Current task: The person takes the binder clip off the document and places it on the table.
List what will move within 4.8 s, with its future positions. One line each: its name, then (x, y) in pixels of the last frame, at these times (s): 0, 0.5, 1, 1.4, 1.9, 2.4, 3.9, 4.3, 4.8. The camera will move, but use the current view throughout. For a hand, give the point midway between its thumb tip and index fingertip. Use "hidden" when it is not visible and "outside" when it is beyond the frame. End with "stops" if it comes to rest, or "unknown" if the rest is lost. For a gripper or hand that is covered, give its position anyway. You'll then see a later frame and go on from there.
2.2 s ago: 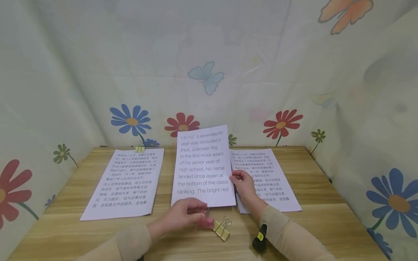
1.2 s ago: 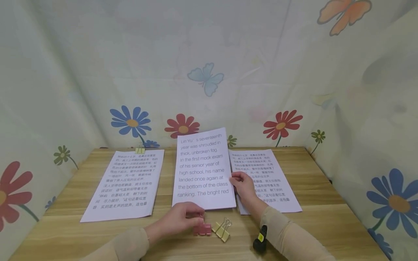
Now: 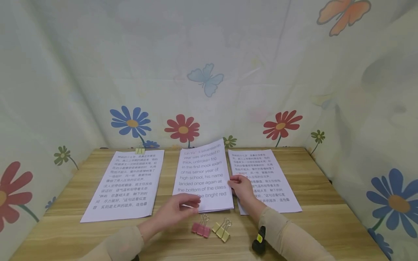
left hand: (196, 202) (197, 196) (197, 194) (195, 190) (186, 183) (171, 177) (123, 167) (116, 170) (109, 172)
right hand: (223, 179) (223, 180) (223, 178) (225, 177) (225, 174) (218, 174) (206, 167) (200, 175) (193, 176)

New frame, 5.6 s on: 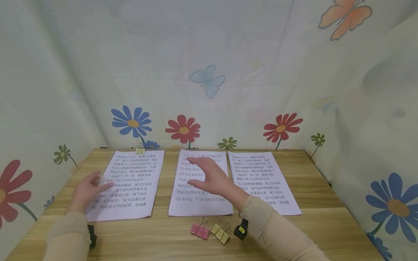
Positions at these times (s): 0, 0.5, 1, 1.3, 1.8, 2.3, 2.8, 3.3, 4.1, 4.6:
white document with Chinese text: (127, 185) (127, 185) (127, 185) (127, 185) (128, 184) (127, 183) (127, 181) (122, 175) (140, 151) (154, 145)
yellow binder clip: (140, 151) (140, 151) (140, 151) (140, 151) (140, 151) (140, 151) (141, 148) (139, 137) (152, 105) (165, 98)
left hand: (105, 175) (103, 182) (104, 187) (103, 186) (101, 186) (96, 184) (94, 179) (88, 174) (104, 154) (117, 151)
right hand: (184, 169) (184, 169) (178, 164) (175, 162) (175, 160) (173, 159) (172, 154) (170, 150) (172, 122) (174, 104)

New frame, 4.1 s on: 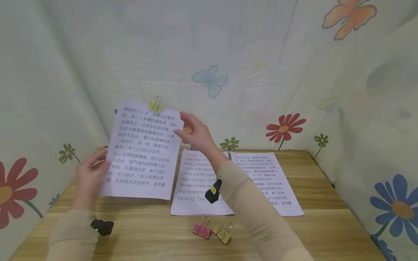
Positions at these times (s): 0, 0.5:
white document with Chinese text: (142, 151) (156, 145)
yellow binder clip: (155, 105) (168, 99)
left hand: (108, 154) (121, 150)
right hand: (174, 122) (177, 104)

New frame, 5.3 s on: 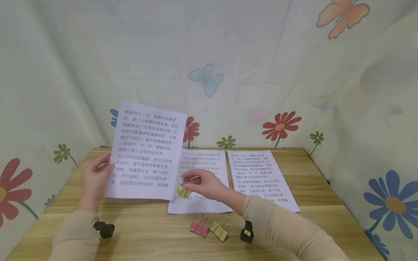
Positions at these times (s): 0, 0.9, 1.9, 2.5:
white document with Chinese text: (146, 152) (138, 165) (133, 169) (132, 173)
yellow binder clip: (183, 191) (179, 218) (180, 226) (179, 226)
left hand: (113, 156) (107, 165) (105, 168) (105, 171)
right hand: (179, 181) (173, 207) (170, 214) (173, 200)

